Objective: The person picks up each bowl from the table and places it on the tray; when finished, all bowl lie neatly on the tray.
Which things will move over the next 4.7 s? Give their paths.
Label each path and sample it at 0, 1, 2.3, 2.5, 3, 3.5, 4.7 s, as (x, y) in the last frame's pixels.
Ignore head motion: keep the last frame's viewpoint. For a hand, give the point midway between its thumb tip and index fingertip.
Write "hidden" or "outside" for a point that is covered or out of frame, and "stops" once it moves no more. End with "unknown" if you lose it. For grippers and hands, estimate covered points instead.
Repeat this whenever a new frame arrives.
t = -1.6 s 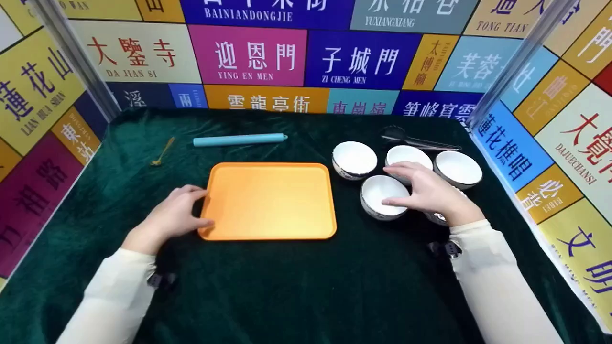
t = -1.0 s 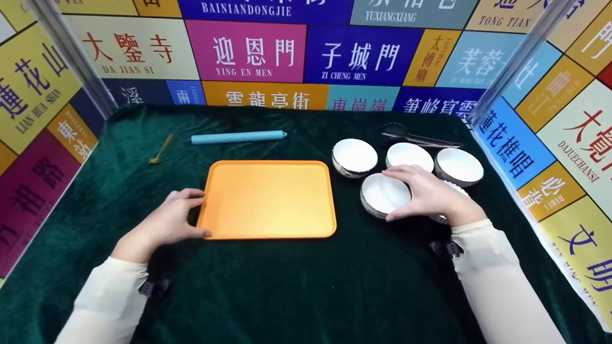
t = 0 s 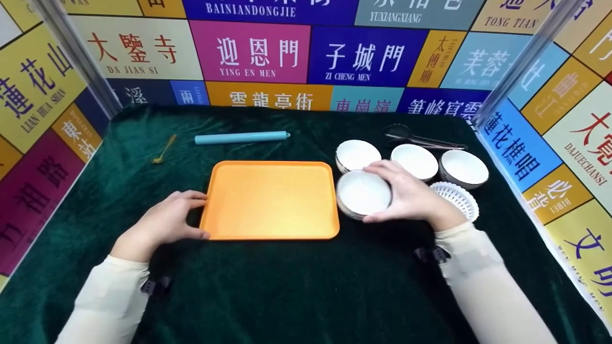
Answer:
white bowl with thin dark rim: (363, 195) (253, 176) (237, 173) stops
right hand: (368, 190) (260, 170) (280, 174) (305, 179) (373, 180) (422, 188) (459, 198)

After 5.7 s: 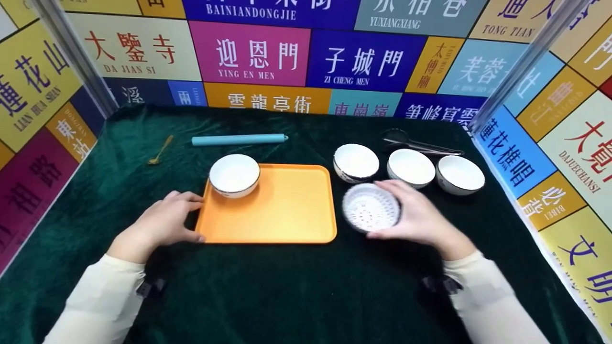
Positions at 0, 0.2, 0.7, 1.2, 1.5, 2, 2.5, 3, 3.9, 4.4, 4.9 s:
patterned bowl with scalloped rim: (370, 208) (343, 207) (277, 215) (236, 221) stops
right hand: (378, 204) (350, 203) (285, 211) (244, 215) (240, 215) (244, 214) (294, 202) (353, 172) (359, 161) stops

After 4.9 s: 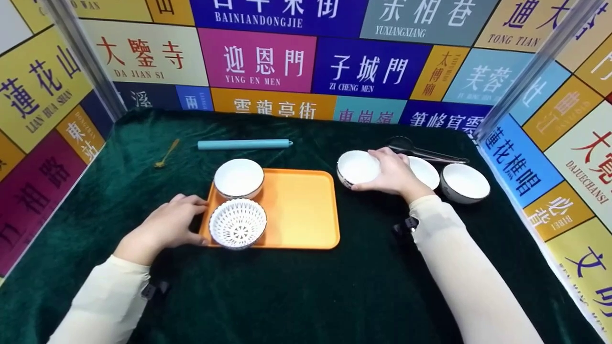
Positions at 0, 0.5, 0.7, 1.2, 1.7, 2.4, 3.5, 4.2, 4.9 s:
white bowl with wavy rim and dark decoration: (359, 169) (343, 173) (329, 181) (298, 192) (288, 197) stops
plain white bowl: (418, 175) (418, 175) (418, 175) (418, 175) (418, 175) (418, 175) (414, 176) (405, 174) (341, 175)
right hand: (367, 165) (350, 170) (336, 176) (306, 186) (296, 191) (353, 173) (419, 171) (411, 171) (348, 171)

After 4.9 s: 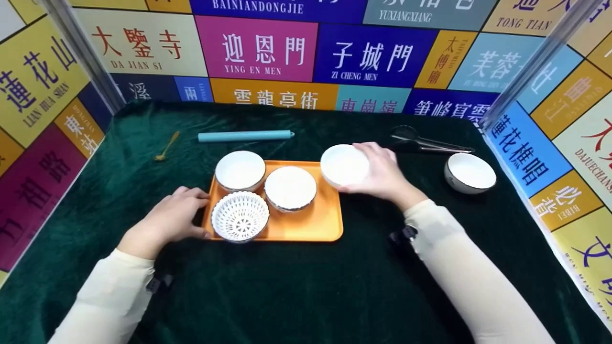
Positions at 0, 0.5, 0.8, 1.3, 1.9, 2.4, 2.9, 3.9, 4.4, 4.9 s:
plain white bowl: (344, 166) (331, 164) (328, 164) (324, 164) stops
right hand: (352, 162) (338, 159) (335, 158) (331, 159) (330, 162) (367, 170) (440, 166) (482, 171) (481, 169) (474, 169)

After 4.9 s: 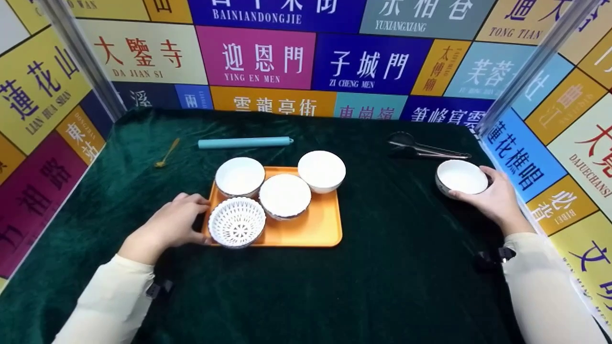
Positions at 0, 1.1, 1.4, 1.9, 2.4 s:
white bowl with gray exterior and dark rim: (461, 180) (362, 203) (341, 213) (333, 216) hidden
right hand: (470, 174) (374, 199) (354, 208) (346, 211) unknown

